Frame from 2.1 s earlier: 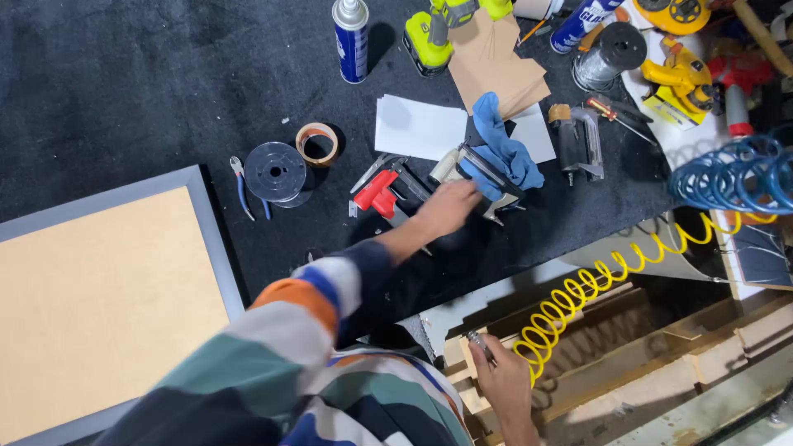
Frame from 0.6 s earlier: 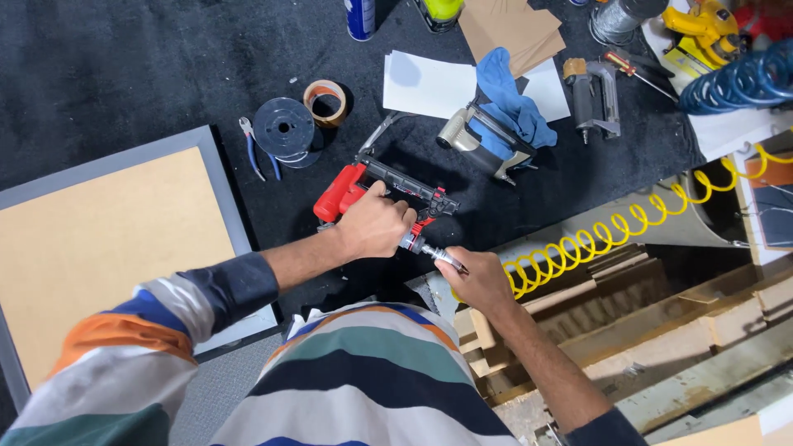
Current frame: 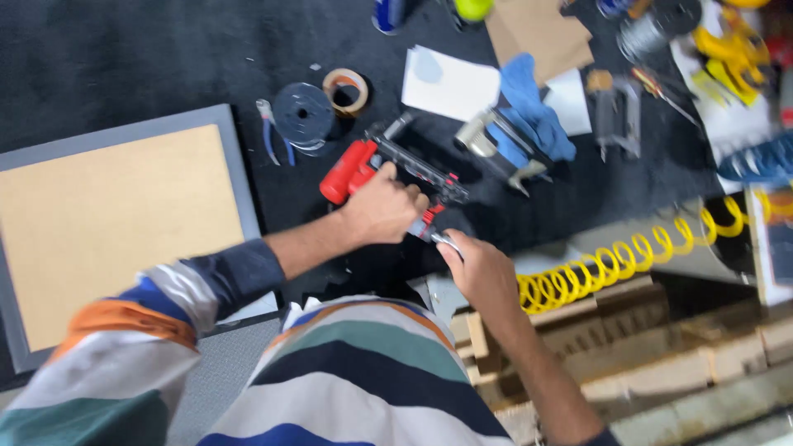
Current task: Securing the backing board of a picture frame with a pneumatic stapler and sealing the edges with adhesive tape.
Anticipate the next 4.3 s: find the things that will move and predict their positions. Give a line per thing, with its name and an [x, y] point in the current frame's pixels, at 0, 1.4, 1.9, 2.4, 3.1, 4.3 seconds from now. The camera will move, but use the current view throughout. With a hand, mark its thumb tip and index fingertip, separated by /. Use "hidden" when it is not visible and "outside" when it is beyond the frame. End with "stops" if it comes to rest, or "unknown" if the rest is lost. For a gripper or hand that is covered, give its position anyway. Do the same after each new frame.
red pneumatic stapler: [387, 180] [1, 191] outside outside outside outside
yellow coiled air hose: [607, 266] [52, 103] [5, 74] outside outside [24, 314]
left hand: [408, 215]/[414, 208] outside outside [6, 231]/outside [22, 348]/[2, 327] [40, 355]/[27, 327]
right hand: [441, 249]/[449, 233] [24, 212]/[23, 181] [18, 176]/[16, 171] outside outside outside

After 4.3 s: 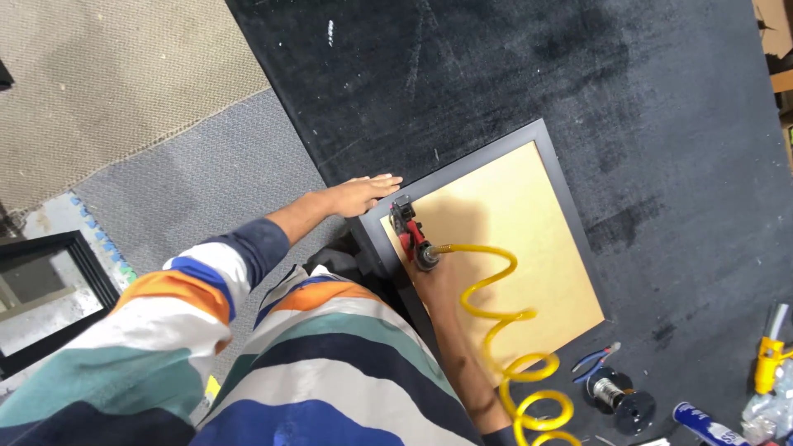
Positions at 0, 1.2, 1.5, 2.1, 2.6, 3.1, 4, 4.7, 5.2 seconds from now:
red pneumatic stapler: [410, 233] [587, 355] [597, 351] [597, 336] [584, 292] [570, 251] [550, 180] [531, 237] [502, 363]
yellow coiled air hose: [514, 334] outside outside outside outside [701, 423] [680, 338] [663, 425] outside
gray picture frame with tan backing board: [493, 260] [496, 274] [503, 269] [503, 269] [503, 269] [503, 269] [503, 269] [491, 283] [512, 219]
left hand: [375, 204]/[401, 188] [460, 200]/[466, 161] [495, 181]/[507, 142] [488, 181]/[505, 144] [484, 180]/[505, 142] [483, 181]/[504, 143] [481, 177]/[504, 139] [528, 168]/[547, 144] [504, 92]/[500, 73]
right hand: [399, 253]/[408, 242] [568, 344]/[584, 353] [577, 342]/[592, 349] [580, 324]/[591, 331] [561, 286]/[571, 292] [547, 253]/[553, 257] [528, 170]/[538, 182] [521, 222]/[521, 233] [484, 359]/[499, 353]

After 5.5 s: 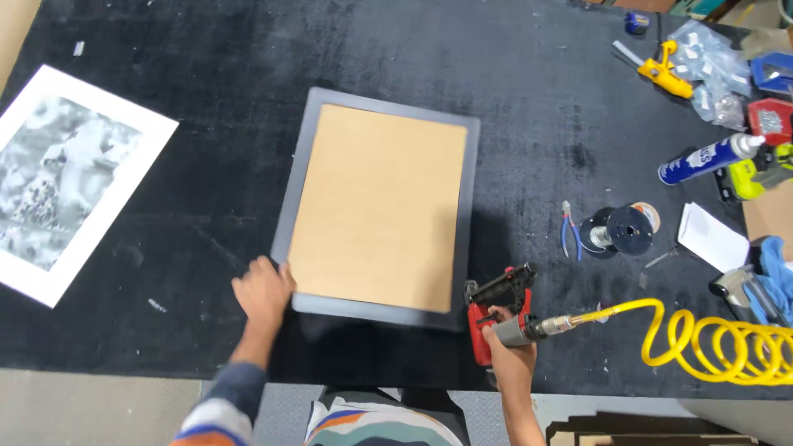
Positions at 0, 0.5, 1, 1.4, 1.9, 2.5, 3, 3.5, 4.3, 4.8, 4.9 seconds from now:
red pneumatic stapler: [499, 316] [505, 315] [514, 285] [546, 246] [550, 242] [496, 228] [438, 216] [400, 204] [339, 192] [366, 204] [367, 205]
yellow coiled air hose: [706, 347] [695, 353] [728, 337] [771, 260] [755, 250] [713, 228] [636, 217] [576, 193] [513, 180] [537, 176] [532, 186]
gray picture frame with tan backing board: [378, 207] [415, 258] [405, 282] [421, 284] stops
left hand: [285, 265]/[268, 272] [325, 215]/[293, 192] [298, 308]/[276, 308] [327, 275]/[308, 264] [350, 201]/[331, 181] [349, 202]/[330, 181] [347, 203]/[328, 181] [347, 204]/[328, 181] [338, 228]/[328, 188] [332, 263]/[317, 230] [330, 263]/[317, 229]
right hand: [488, 328]/[490, 312] [492, 329]/[495, 315] [493, 295]/[509, 296] [527, 256]/[541, 250] [533, 255]/[543, 243] [474, 238]/[490, 231] [425, 227]/[432, 224] [384, 215]/[396, 215] [326, 209]/[333, 207] [354, 220]/[363, 208] [365, 229]/[370, 211]

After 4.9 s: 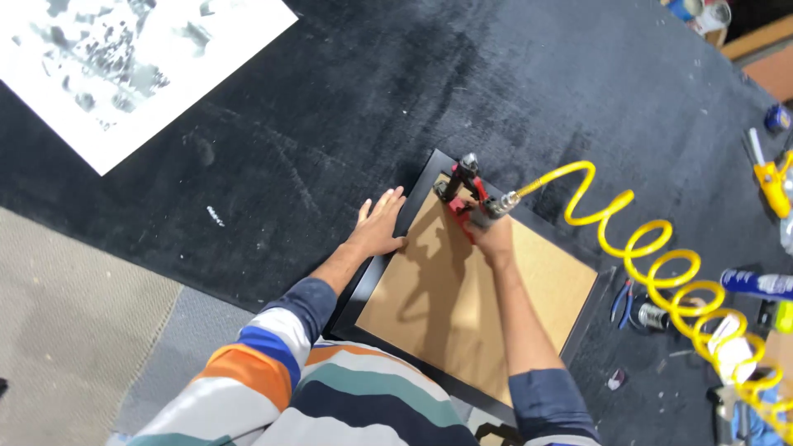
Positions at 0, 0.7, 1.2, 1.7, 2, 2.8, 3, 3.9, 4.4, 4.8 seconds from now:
red pneumatic stapler: [467, 198] [476, 182] [456, 210] [430, 249] [414, 275] [363, 323] [363, 321] [632, 411] [670, 409] [675, 408]
yellow coiled air hose: [663, 266] [668, 228] [653, 291] [612, 372] [585, 415] outside outside outside outside outside
left hand: [406, 240]/[402, 198] [404, 237]/[403, 197] [363, 319]/[362, 276] [362, 318]/[360, 276] [365, 315]/[361, 275] [365, 306]/[363, 271] [366, 311]/[364, 275] [542, 420]/[543, 420] [547, 374]/[552, 373] [617, 385]/[600, 388]
right hand: [455, 222]/[466, 206] [477, 206]/[471, 180] [448, 234]/[449, 211] [429, 281]/[434, 259] [406, 298]/[417, 281] [392, 356]/[384, 340] [393, 351]/[395, 325] [652, 409]/[642, 406] [668, 392]/[656, 401] [675, 318]/[678, 322]

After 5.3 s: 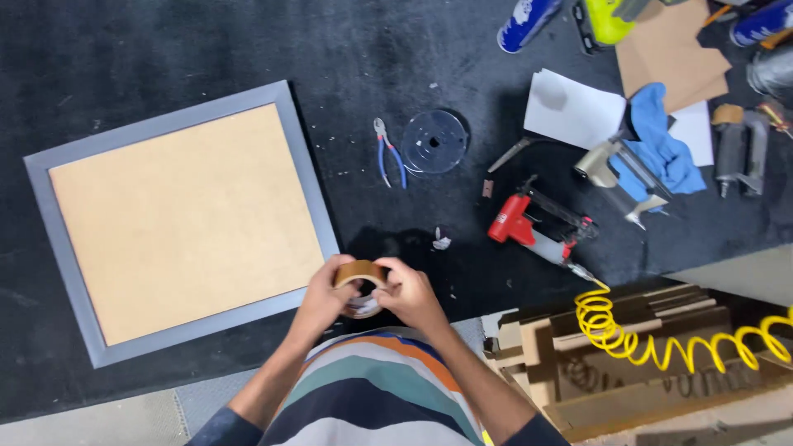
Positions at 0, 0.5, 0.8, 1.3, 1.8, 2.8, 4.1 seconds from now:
roll of brown tape: [361, 289] [244, 333] [194, 348] [120, 348] [160, 355] [375, 268] [376, 255]
left hand: [359, 283]/[358, 263] [236, 326]/[238, 316] [200, 344]/[190, 327] [141, 335]/[133, 312] [159, 346]/[166, 327] [99, 344]/[79, 325] [112, 342]/[92, 315]
right hand: [374, 296]/[375, 265] [493, 192]/[495, 186] [332, 240]/[326, 229] [154, 368]/[145, 322] [194, 359]/[198, 330] [369, 277]/[395, 259] [374, 268]/[387, 249]

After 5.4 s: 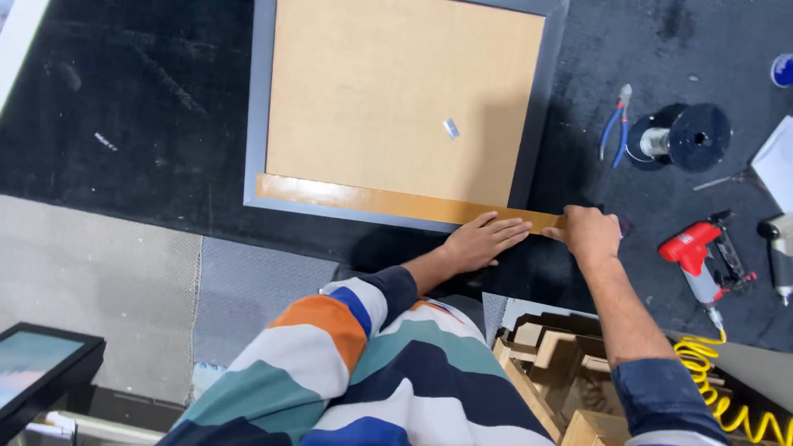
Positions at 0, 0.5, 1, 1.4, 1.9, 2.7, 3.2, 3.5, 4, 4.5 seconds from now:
roll of brown tape: [567, 227] [570, 227] [584, 238] stops
small razor blade: [451, 128] [451, 128] [451, 128] [449, 129] [462, 162] [517, 218] [513, 211] [511, 213] [510, 214] [524, 233]
left hand: [497, 262]/[528, 233] [335, 239]/[342, 206] [270, 182]/[246, 153] [252, 171]/[246, 149] [380, 212]/[397, 195] [452, 242]/[496, 218] stops
right hand: [546, 232]/[566, 218] [549, 233]/[568, 216] [456, 134]/[468, 122] [447, 138]/[455, 133] [459, 166]/[464, 156] [515, 219]/[521, 214] [510, 214]/[514, 212] [510, 216]/[514, 213] [508, 216]/[514, 213] [524, 233]/[526, 230]

